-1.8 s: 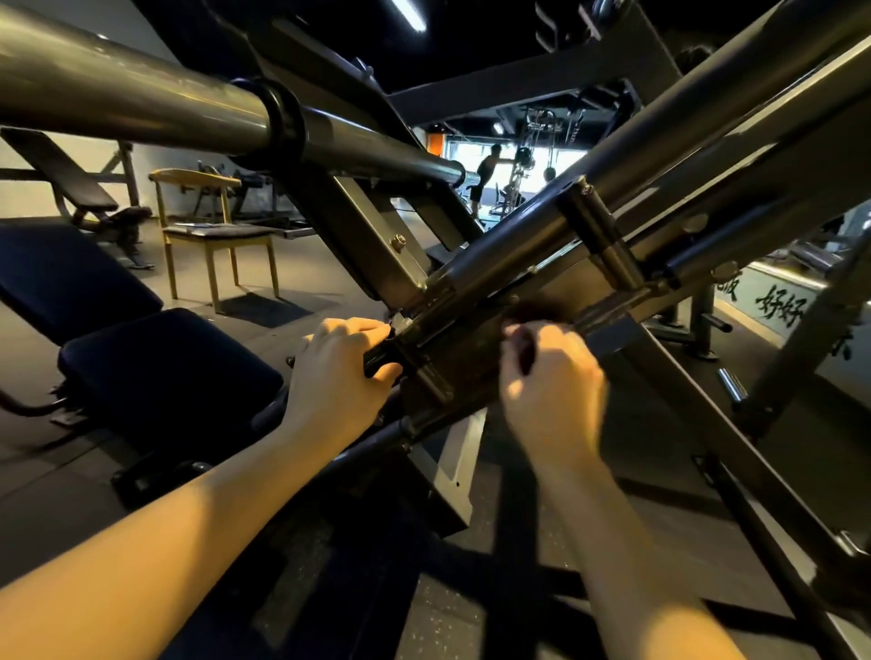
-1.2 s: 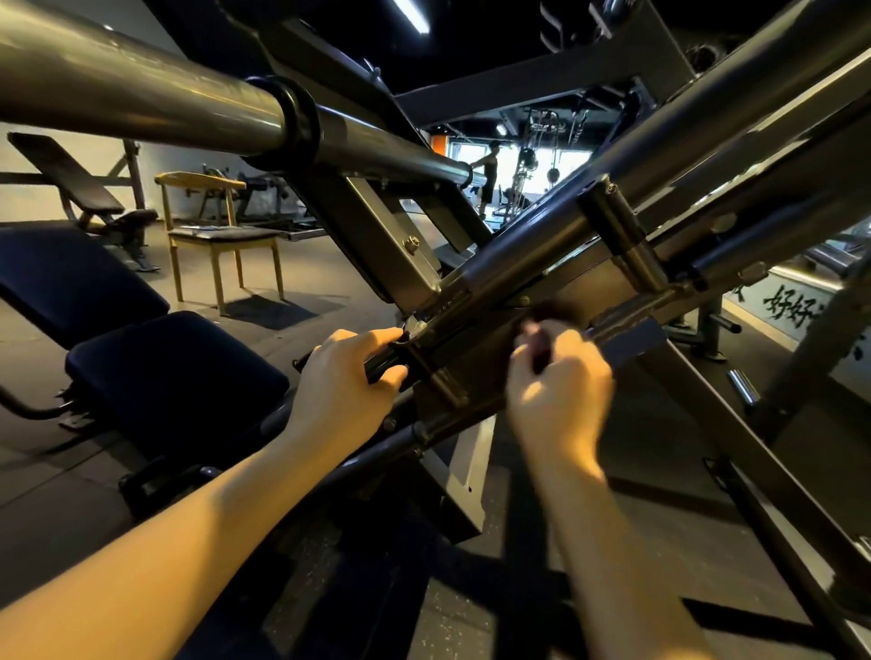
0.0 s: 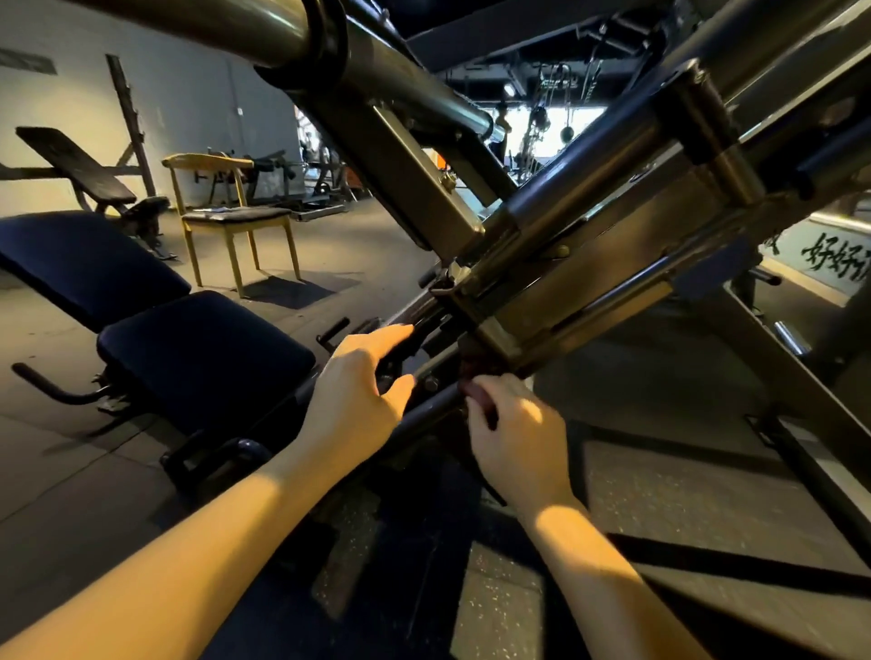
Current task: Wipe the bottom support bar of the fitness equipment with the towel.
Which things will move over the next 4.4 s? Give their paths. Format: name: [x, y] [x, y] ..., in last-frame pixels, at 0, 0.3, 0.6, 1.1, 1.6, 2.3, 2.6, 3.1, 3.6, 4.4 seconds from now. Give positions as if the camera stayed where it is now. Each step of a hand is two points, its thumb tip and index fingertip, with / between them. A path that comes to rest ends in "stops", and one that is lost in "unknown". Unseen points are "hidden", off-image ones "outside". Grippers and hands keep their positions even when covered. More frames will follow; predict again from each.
dark red towel: [479, 378] [456, 380] [458, 403] [476, 445] [472, 455] [497, 489] [493, 484] [492, 440] [466, 426] [407, 418]
left hand: [411, 374]/[407, 316] [403, 409]/[401, 357] [399, 426]/[401, 388] [394, 446]/[394, 415] [403, 437]/[396, 416] [401, 437]/[395, 416] [403, 437]/[397, 416] [401, 437]/[395, 415] [406, 438]/[397, 417] [388, 433]/[392, 423]
right hand: [470, 393]/[466, 378] [448, 382]/[450, 365] [458, 394]/[467, 381] [469, 436]/[484, 428] [472, 457]/[476, 453] [508, 488]/[508, 489] [499, 473]/[501, 472] [479, 453]/[491, 436] [465, 425]/[477, 408] [399, 420]/[414, 403]

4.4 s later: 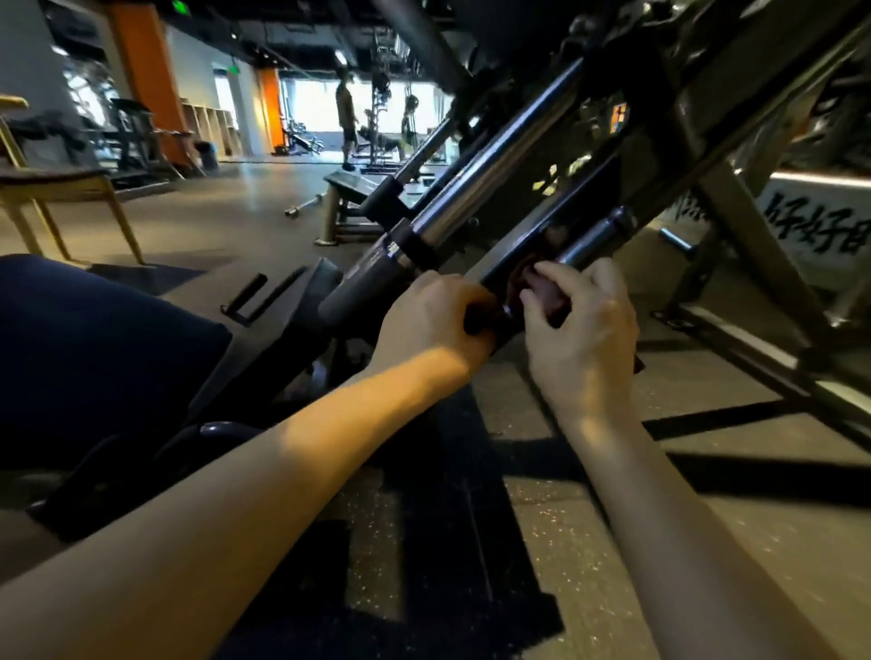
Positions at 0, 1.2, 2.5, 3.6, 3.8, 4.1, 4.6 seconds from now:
dark red towel: [533, 288] [524, 290] [532, 283] [463, 334] [379, 428] [449, 356] [426, 376]
left hand: [507, 318]/[497, 310] [400, 293]/[385, 226] [378, 293]/[363, 248] [365, 292]/[349, 246] [345, 314]/[326, 275] [345, 314]/[328, 279] [322, 329]/[306, 286]
right hand: [524, 293]/[540, 265] [519, 286]/[528, 273] [535, 278]/[540, 266] [471, 336]/[480, 326] [371, 435]/[376, 409] [456, 343]/[466, 330] [430, 367]/[441, 349]

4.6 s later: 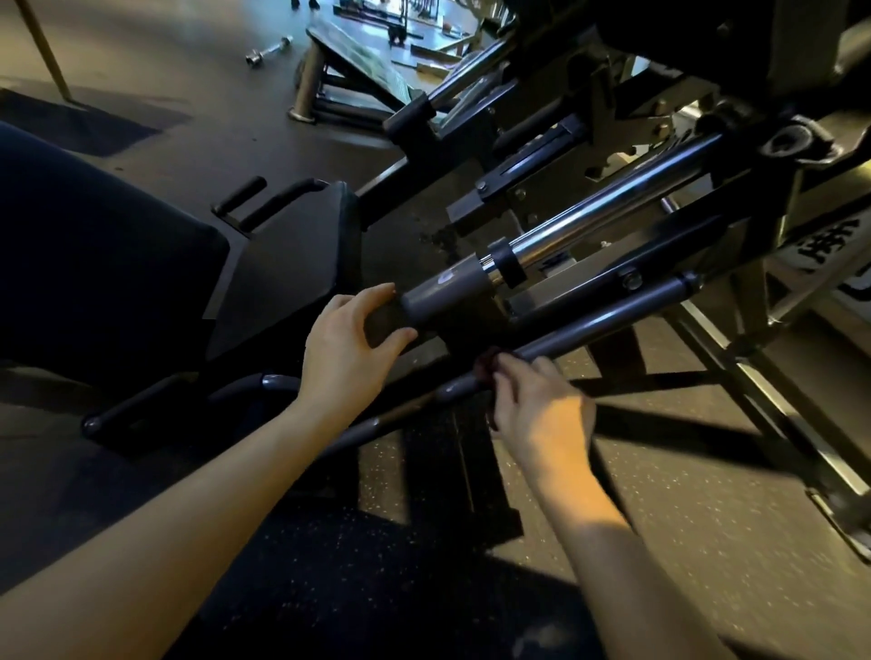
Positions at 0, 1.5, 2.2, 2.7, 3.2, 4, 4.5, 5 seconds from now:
dark red towel: [489, 376] [458, 391] [358, 445] [396, 438] [362, 429] [399, 426] [320, 456] [335, 450]
left hand: [409, 328]/[391, 279] [370, 383]/[360, 368] [339, 420]/[334, 389] [386, 438]/[384, 401] [354, 421]/[347, 408] [401, 444]/[390, 407] [327, 467]/[318, 441] [338, 459]/[324, 432]
right hand: [496, 371]/[501, 351] [465, 395]/[474, 375] [362, 435]/[365, 410] [401, 430]/[416, 398] [445, 400]/[447, 409] [433, 394]/[427, 414] [410, 403]/[405, 423] [401, 404]/[394, 425]

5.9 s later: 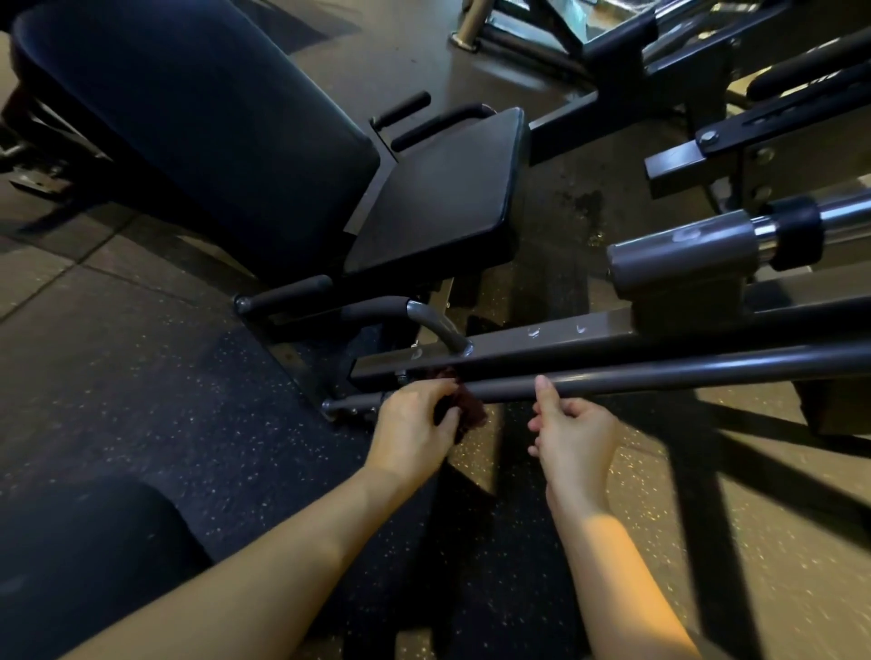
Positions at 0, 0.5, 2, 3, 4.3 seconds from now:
dark red towel: [460, 403] [434, 411] [391, 409] [358, 399] [391, 369]
left hand: [459, 405]/[462, 381] [429, 410]/[435, 388] [382, 385]/[379, 379] [358, 398]/[351, 385] [380, 373]/[386, 359]
right hand: [543, 377]/[533, 399] [544, 378]/[534, 396] [510, 383]/[503, 402] [502, 380]/[500, 395] [503, 381]/[500, 396]

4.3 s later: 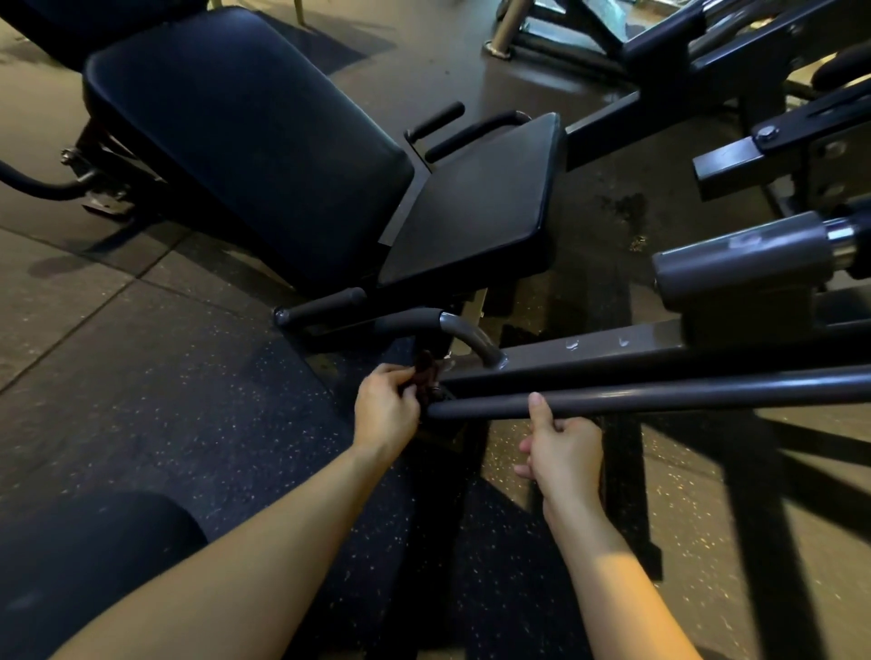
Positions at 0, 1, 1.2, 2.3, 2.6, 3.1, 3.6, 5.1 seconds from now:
dark red towel: [423, 381] [441, 375] [468, 374] [593, 344] [561, 349] [622, 343] [625, 340] [768, 247]
left hand: [413, 384]/[419, 370] [430, 379]/[437, 359] [455, 386]/[464, 360] [596, 384]/[613, 327] [577, 373]/[588, 331] [624, 382]/[636, 339] [611, 376]/[628, 334] [805, 281]/[756, 219]
right hand: [539, 395]/[536, 411] [538, 395]/[534, 413] [536, 395]/[534, 411] [710, 441]/[773, 398] [680, 420]/[752, 375] [682, 428]/[745, 365] [702, 448]/[745, 376] [703, 519]/[736, 437]

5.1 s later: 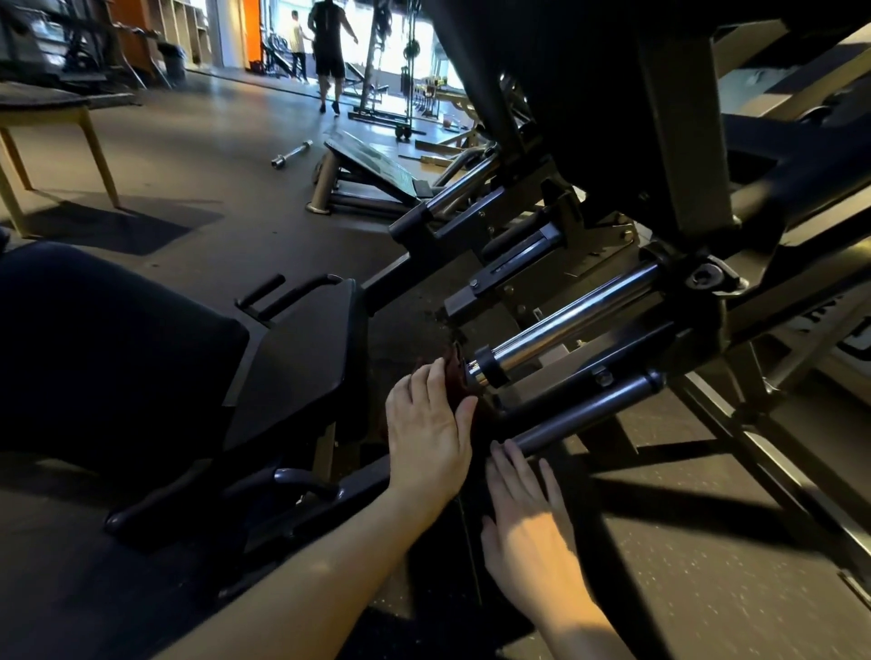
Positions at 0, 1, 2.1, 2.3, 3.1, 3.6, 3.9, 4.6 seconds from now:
dark red towel: [450, 381] [362, 393] [427, 446] [435, 438] [552, 184] outside outside outside
left hand: [469, 398]/[443, 365] [358, 330]/[360, 367] [430, 466]/[434, 456] [417, 437]/[433, 424] [525, 107]/[553, 96] outside outside outside
right hand: [490, 564]/[497, 494] [480, 510]/[488, 445] [500, 511]/[489, 472] [468, 456]/[477, 422] [573, 140]/[576, 110] outside outside outside

